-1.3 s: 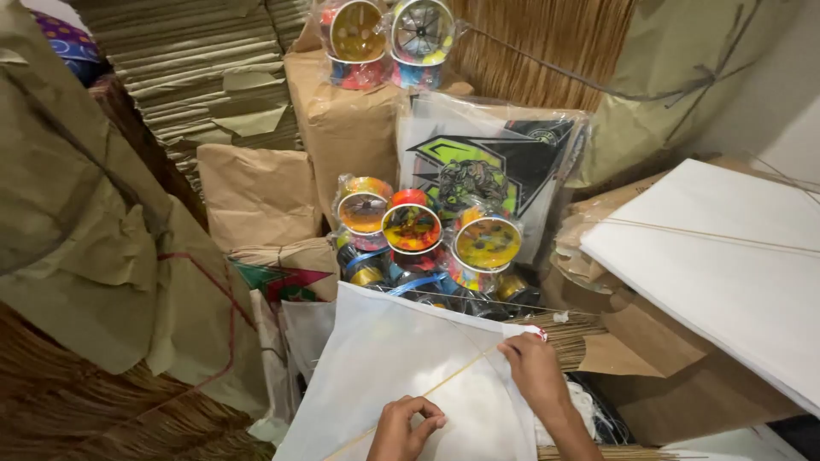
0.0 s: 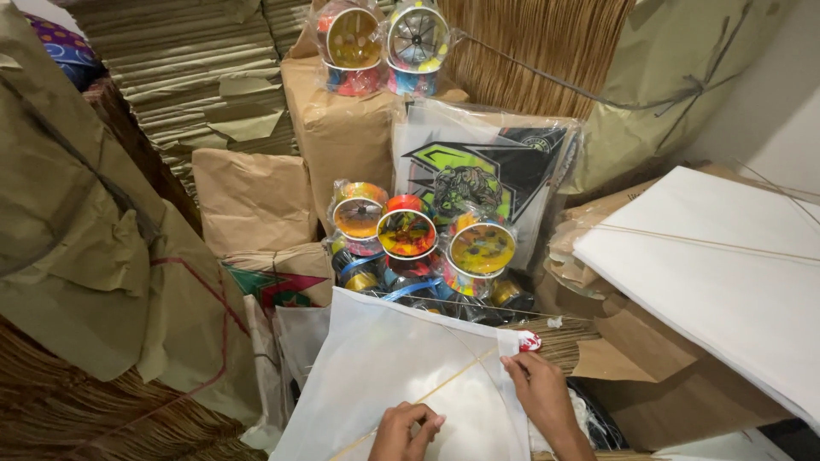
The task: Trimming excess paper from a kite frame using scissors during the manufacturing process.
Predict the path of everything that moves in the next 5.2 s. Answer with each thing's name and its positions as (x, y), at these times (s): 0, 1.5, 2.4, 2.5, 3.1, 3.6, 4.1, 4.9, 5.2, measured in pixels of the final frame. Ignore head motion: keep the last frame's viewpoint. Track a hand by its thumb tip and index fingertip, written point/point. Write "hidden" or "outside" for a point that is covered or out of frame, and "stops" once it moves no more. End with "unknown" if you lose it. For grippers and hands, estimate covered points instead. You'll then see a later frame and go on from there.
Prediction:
translucent white kite with bamboo frame: (413, 389) (415, 391) (406, 383) (413, 381) (429, 376) (430, 376) (416, 383) (403, 386) (391, 391)
left hand: (443, 415)/(435, 436) (405, 348)/(402, 342) (366, 325)/(356, 308) (364, 325)/(351, 307) (301, 389)/(261, 389) (298, 363)/(292, 371) (301, 362)/(295, 367) (304, 364)/(298, 364) (289, 360)/(287, 357)
right hand: (505, 360)/(508, 372) (433, 311)/(433, 304) (442, 312)/(445, 316) (450, 312)/(451, 315) (486, 318)/(480, 315) (489, 324)/(480, 319) (493, 350)/(484, 338) (461, 300)/(463, 302) (459, 308)/(459, 303)

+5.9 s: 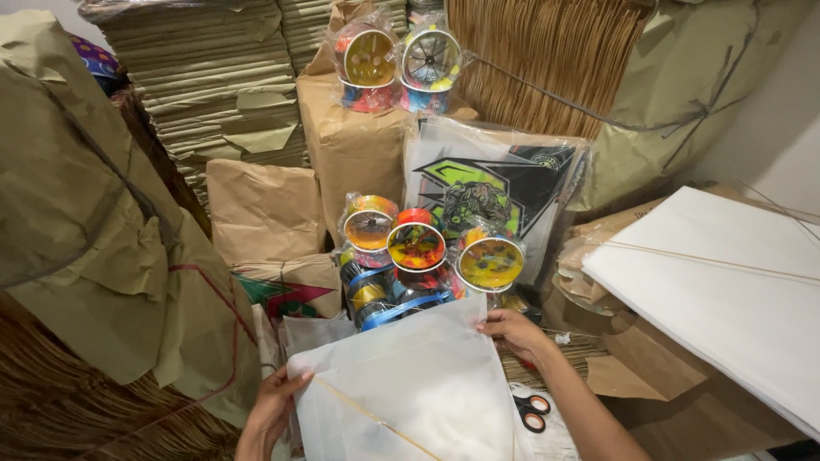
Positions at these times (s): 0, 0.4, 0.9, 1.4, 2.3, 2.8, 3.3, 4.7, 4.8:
translucent white kite with bamboo frame: (405, 405) (407, 404) (409, 409) (413, 412) (416, 411) (411, 411) (411, 412) (425, 408) (426, 409)
left hand: (312, 369)/(310, 360) (318, 370)/(316, 366) (315, 372)/(314, 368) (306, 377)/(301, 377) (357, 323)/(355, 313) (441, 353)/(434, 352) (440, 364)/(435, 351) (337, 353)/(334, 355) (335, 351)/(333, 354)
right hand: (476, 329)/(469, 322) (475, 328)/(470, 321) (479, 329)/(476, 323) (487, 329)/(479, 323) (484, 323)/(487, 326) (480, 323)/(476, 321) (474, 321)/(471, 313) (499, 315)/(497, 314) (500, 316)/(498, 313)

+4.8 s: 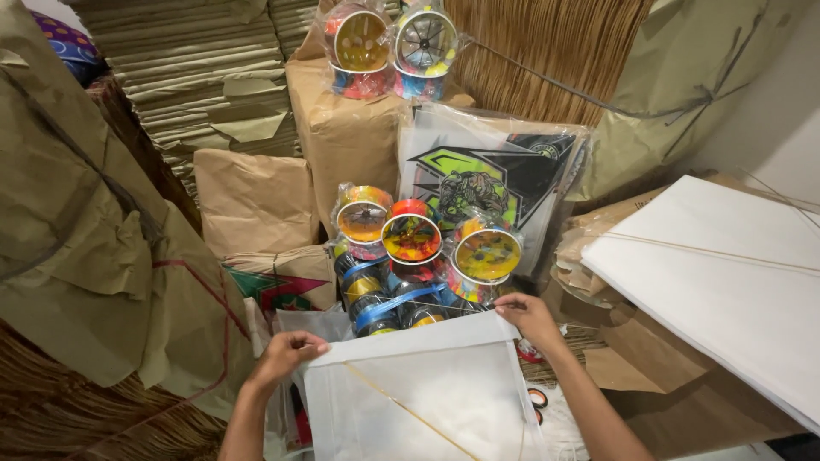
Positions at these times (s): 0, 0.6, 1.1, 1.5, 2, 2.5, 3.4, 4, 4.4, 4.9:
translucent white kite with bamboo frame: (420, 403) (417, 403) (418, 402) (410, 407) (409, 407) (400, 406) (400, 399) (401, 392) (392, 386) (391, 386)
left hand: (327, 346)/(325, 349) (318, 341)/(322, 341) (308, 339)/(313, 338) (389, 326)/(388, 319) (439, 337)/(438, 335) (425, 337)/(423, 334) (447, 338)/(443, 321) (471, 319)/(461, 289) (483, 299)/(481, 295) (485, 294)/(483, 290)
right hand: (495, 309)/(493, 306) (492, 315)/(493, 307) (493, 313)/(497, 308) (481, 315)/(481, 309) (468, 323)/(466, 309) (488, 310)/(478, 304) (475, 312)/(476, 303) (473, 322)/(473, 306) (477, 332)/(479, 313) (479, 326)/(478, 318)

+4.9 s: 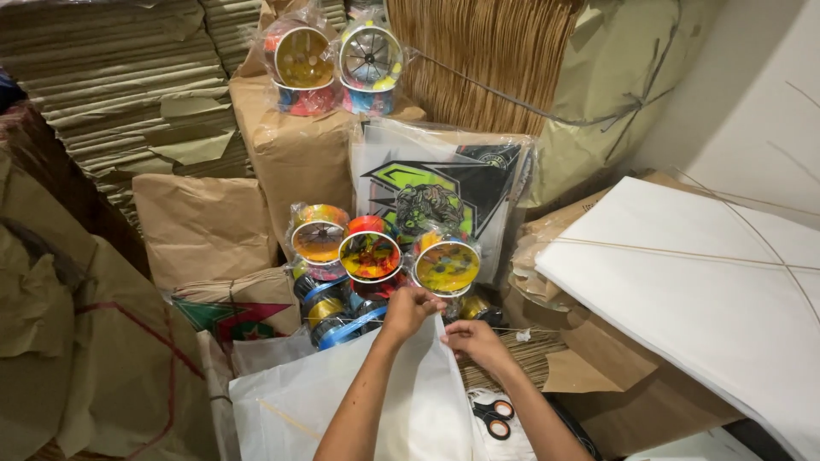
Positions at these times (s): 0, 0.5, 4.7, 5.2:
translucent white kite with bamboo frame: (356, 412) (358, 413) (381, 429) (387, 429)
left hand: (446, 306)/(445, 303) (437, 321)/(434, 314) unknown
right hand: (442, 340)/(441, 332) (444, 337)/(442, 337) outside (517, 457)/outside

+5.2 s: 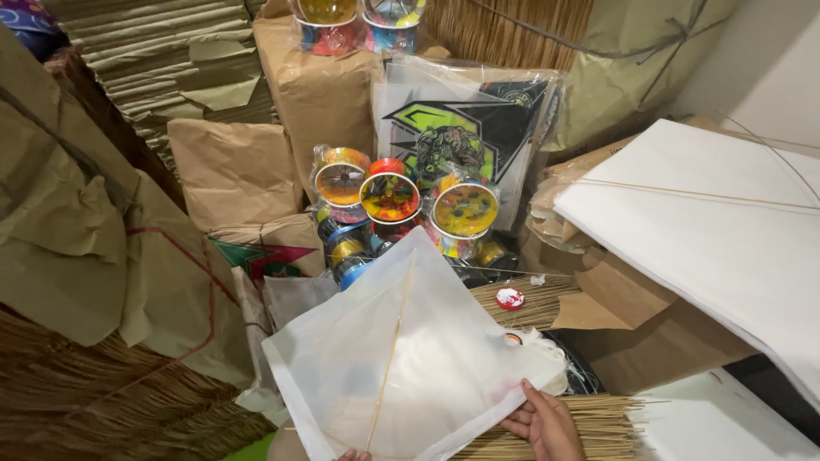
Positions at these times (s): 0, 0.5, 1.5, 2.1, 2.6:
translucent white kite with bamboo frame: (404, 352) (383, 356) (372, 359) stops
black and orange scissors: (511, 341) (511, 341) (511, 341) (511, 341) (492, 339)
right hand: (524, 382)/(514, 388) (503, 393)/(492, 403) (491, 455)/(482, 428) (509, 332)/(507, 334) (505, 336)/(508, 334)

